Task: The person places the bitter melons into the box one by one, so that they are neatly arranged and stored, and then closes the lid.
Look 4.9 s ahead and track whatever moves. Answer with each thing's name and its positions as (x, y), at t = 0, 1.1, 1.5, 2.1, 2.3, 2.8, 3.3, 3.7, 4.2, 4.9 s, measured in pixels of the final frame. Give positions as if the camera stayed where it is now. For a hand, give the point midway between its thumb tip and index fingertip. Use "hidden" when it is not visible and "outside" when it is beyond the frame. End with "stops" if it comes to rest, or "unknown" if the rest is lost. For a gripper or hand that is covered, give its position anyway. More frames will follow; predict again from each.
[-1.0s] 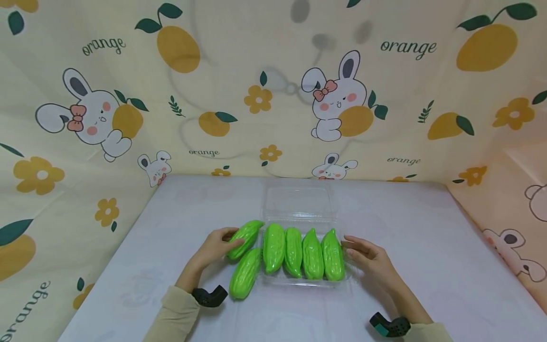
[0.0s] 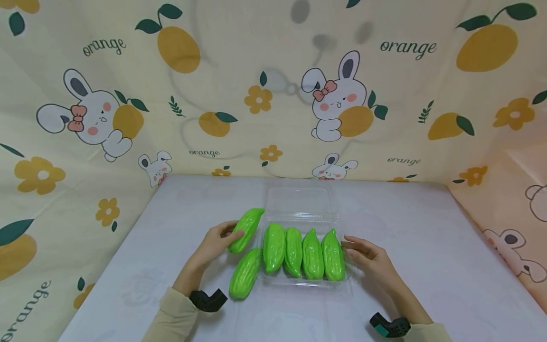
green bitter melon: (245, 230) (262, 232) (272, 231) (286, 232) (290, 233) (298, 235) (309, 239) (315, 242) (322, 247) (326, 249)
left hand: (248, 226) (263, 227) (273, 226) (287, 227) (291, 227) (301, 229) (310, 234) (318, 238) (324, 240) (327, 241)

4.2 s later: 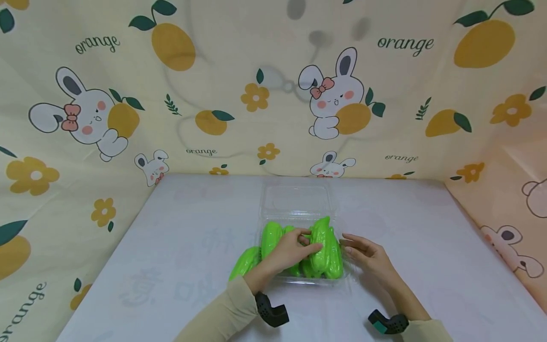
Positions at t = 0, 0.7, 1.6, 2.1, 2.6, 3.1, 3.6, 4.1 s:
left hand: (322, 239) (325, 239) (322, 242) (315, 241) (304, 241) (291, 238) (278, 237) (265, 241)

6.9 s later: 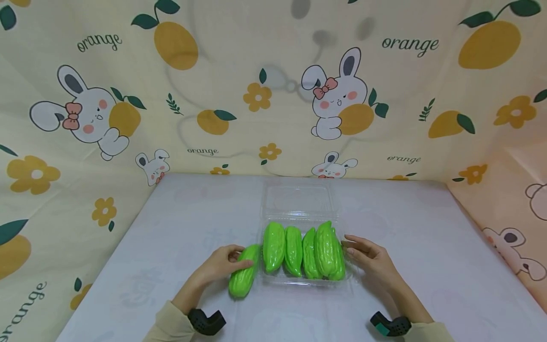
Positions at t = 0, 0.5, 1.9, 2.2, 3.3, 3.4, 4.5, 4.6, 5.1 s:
green bitter melon: (244, 271) (242, 264) (245, 250) (247, 248) (263, 243) (266, 243) (281, 243) (283, 243) (291, 243)
left hand: (253, 257) (250, 251) (250, 235) (252, 233) (268, 228) (271, 229) (287, 228) (289, 229) (295, 229)

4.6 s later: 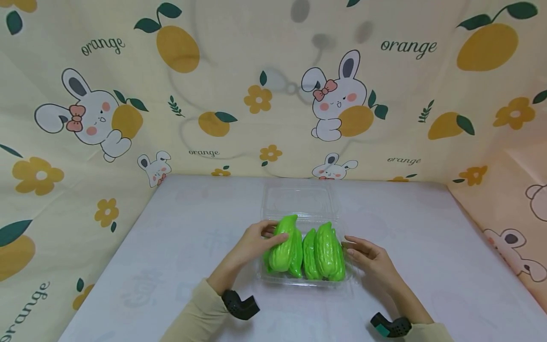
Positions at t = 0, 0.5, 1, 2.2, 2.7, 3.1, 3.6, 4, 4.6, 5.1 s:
green bitter melon: (283, 243) (291, 244) (299, 243) stops
left hand: (289, 230) (295, 229) (303, 228) (307, 231) (306, 230) (299, 230) (283, 224) (268, 217) (260, 211) (258, 208)
right hand: (352, 245) (351, 245) (352, 245) (351, 245) (350, 245) (347, 244) (349, 240) (350, 230) (353, 217) (348, 213)

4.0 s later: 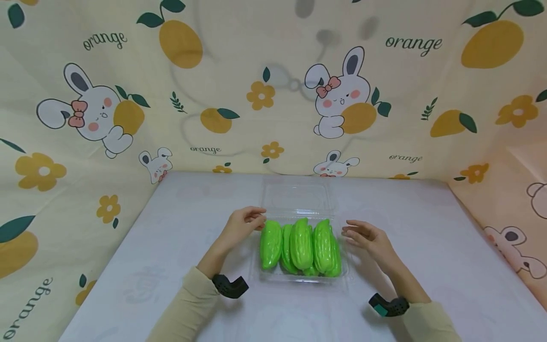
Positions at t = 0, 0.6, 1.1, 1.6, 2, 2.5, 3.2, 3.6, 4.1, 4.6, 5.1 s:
left hand: (271, 215) (263, 208) (261, 205) (262, 204) (264, 203) (266, 203) stops
right hand: (352, 228) (354, 215) (350, 211) (346, 207) (342, 205) (340, 206) (341, 205) stops

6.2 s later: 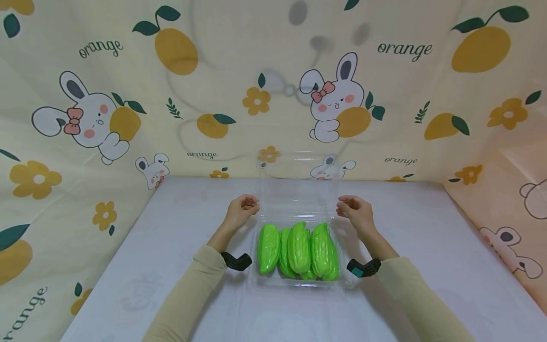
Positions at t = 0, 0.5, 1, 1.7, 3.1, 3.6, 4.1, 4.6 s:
left hand: (264, 205) (263, 205) (262, 199) (262, 188) (260, 194) (260, 194) (259, 198) (257, 203)
right hand: (344, 201) (344, 197) (345, 198) (347, 201) (352, 198) (351, 199) (350, 200) (354, 204)

